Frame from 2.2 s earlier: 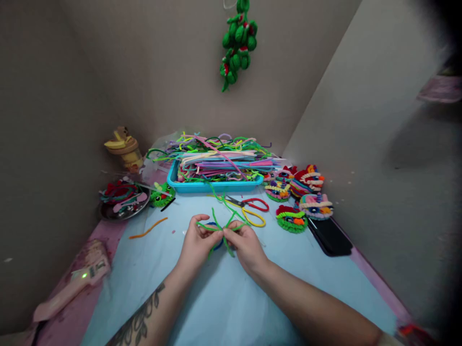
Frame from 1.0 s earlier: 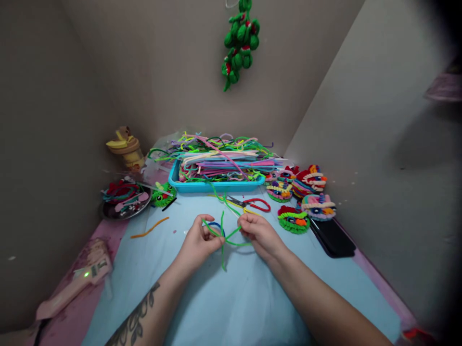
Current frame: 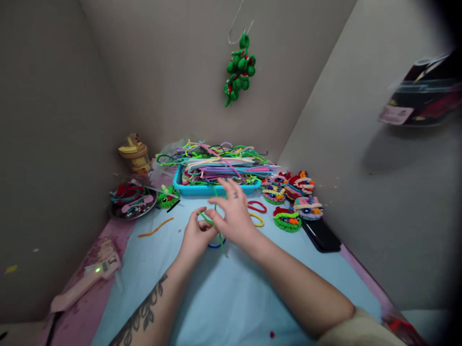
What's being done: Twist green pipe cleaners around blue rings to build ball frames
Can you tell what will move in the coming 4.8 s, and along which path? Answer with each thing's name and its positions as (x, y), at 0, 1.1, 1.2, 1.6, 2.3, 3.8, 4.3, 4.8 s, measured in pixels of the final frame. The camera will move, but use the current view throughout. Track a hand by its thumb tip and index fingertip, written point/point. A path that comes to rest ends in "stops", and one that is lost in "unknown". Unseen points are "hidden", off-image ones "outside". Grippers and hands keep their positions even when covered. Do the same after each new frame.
green pipe cleaner star bundle: (214, 224) (188, 207) (186, 207) (163, 204) (113, 208) (194, 225) (181, 206) (212, 218)
left hand: (220, 226)/(208, 210) (190, 207)/(178, 203) (187, 207)/(176, 204) (164, 204)/(159, 205) (112, 207)/(113, 208) (193, 226)/(192, 208) (180, 207)/(172, 200) (210, 218)/(198, 207)
right hand: (213, 208)/(210, 203) (234, 206)/(231, 206) (229, 206)/(228, 204) (231, 207)/(229, 203) (240, 209)/(239, 206) (178, 230)/(183, 220) (195, 207)/(196, 210) (214, 221)/(215, 226)

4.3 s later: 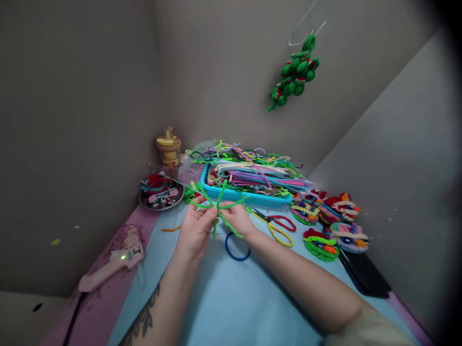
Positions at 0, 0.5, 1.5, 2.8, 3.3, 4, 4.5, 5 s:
green pipe cleaner star bundle: (217, 208) (245, 226) (245, 227) (246, 228) (245, 229) (242, 230) (246, 230) (248, 226)
left hand: (219, 208)/(207, 199) (244, 227)/(232, 211) (245, 227)/(232, 215) (249, 234)/(235, 218) (248, 235)/(235, 220) (243, 233)/(229, 220) (240, 221)/(235, 219) (246, 229)/(250, 230)
right hand: (225, 210)/(225, 213) (248, 230)/(246, 236) (247, 230)/(246, 235) (254, 232)/(247, 228) (249, 232)/(243, 228) (244, 228)/(242, 227) (250, 228)/(248, 230) (248, 229)/(251, 233)

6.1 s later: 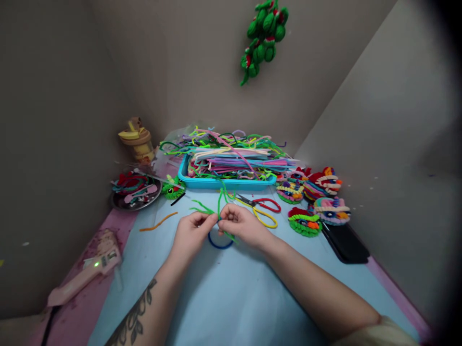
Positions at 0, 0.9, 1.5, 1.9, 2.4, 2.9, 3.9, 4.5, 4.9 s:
left hand: (218, 216)/(217, 225) (221, 218)/(217, 228) (218, 217)/(211, 234) (218, 217)/(217, 225) (216, 216)/(213, 227) (215, 216)/(211, 227) (213, 214)/(212, 222) (214, 214)/(213, 220) (215, 213)/(211, 224)
right hand: (218, 224)/(222, 221) (220, 221)/(222, 222) (221, 225)/(219, 223) (220, 223)/(220, 222) (222, 221)/(218, 220) (224, 211)/(220, 212) (216, 221)/(219, 219) (219, 221)/(217, 222) (216, 223)/(213, 218)

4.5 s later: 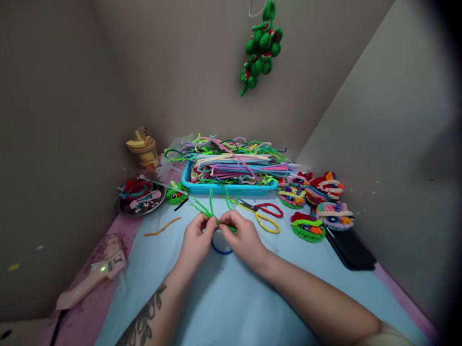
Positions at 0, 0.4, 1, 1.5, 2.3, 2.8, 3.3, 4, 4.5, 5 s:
left hand: (216, 218)/(215, 225) (218, 218)/(213, 228) (218, 216)/(213, 229) (217, 216)/(214, 227) (219, 218)/(215, 228) (216, 218)/(216, 224) (212, 221)/(214, 227) (214, 216)/(214, 226) (220, 223)/(211, 234) (220, 222)/(212, 233)
right hand: (222, 225)/(220, 227) (218, 228)/(216, 222) (223, 224)/(219, 224) (223, 222)/(216, 222) (221, 224)/(219, 223) (220, 222)/(220, 221) (219, 221)/(219, 221) (223, 221)/(220, 221) (229, 218)/(224, 216) (226, 217)/(223, 205)

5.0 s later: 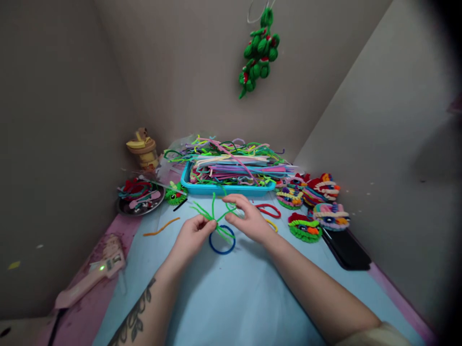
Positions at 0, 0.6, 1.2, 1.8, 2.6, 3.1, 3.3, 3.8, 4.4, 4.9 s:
green pipe cleaner star bundle: (216, 222) (222, 215) (224, 219) (220, 218) (219, 218) (220, 219) (220, 222) (219, 221) (216, 223) (206, 215)
left hand: (218, 222)/(210, 233) (227, 230)/(224, 237) (213, 226)/(212, 235) (217, 226)/(221, 220) (219, 226)/(219, 222) (219, 227)/(217, 222) (216, 219)/(214, 217) (220, 223)/(217, 223) (221, 224)/(216, 233) (210, 214)/(207, 223)
right hand: (224, 217)/(221, 205) (222, 217)/(224, 221) (226, 220)/(227, 224) (220, 222)/(222, 226) (220, 219)/(223, 223) (220, 222)/(225, 226) (219, 225)/(224, 229) (220, 223)/(223, 226) (225, 224)/(225, 219) (218, 226)/(219, 221)

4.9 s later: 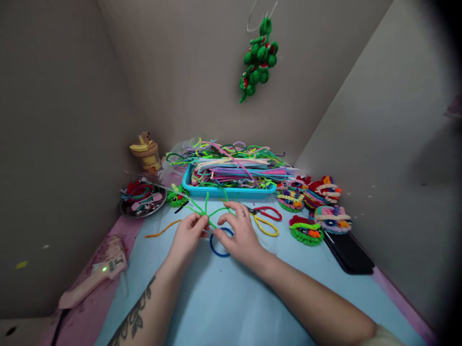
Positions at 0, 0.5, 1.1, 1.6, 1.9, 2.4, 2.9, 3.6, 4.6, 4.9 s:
green pipe cleaner star bundle: (206, 217) (205, 217) (204, 216) (214, 230) (226, 248) (223, 241) (218, 232) (207, 218) (222, 215) (224, 214)
left hand: (210, 216)/(208, 225) (207, 215)/(206, 224) (206, 215)/(204, 225) (215, 233)/(209, 241) (226, 248)/(219, 256) (223, 244)/(218, 250) (219, 234)/(215, 243) (208, 216)/(205, 225) (222, 224)/(214, 219) (206, 215)/(204, 214)
right hand: (218, 228)/(219, 223) (215, 232)/(215, 232) (217, 232)/(217, 239) (231, 206)/(227, 208) (225, 220)/(226, 222) (228, 218)/(229, 220) (233, 205)/(228, 208) (223, 216)/(218, 214) (223, 216)/(230, 223) (224, 215)/(232, 222)

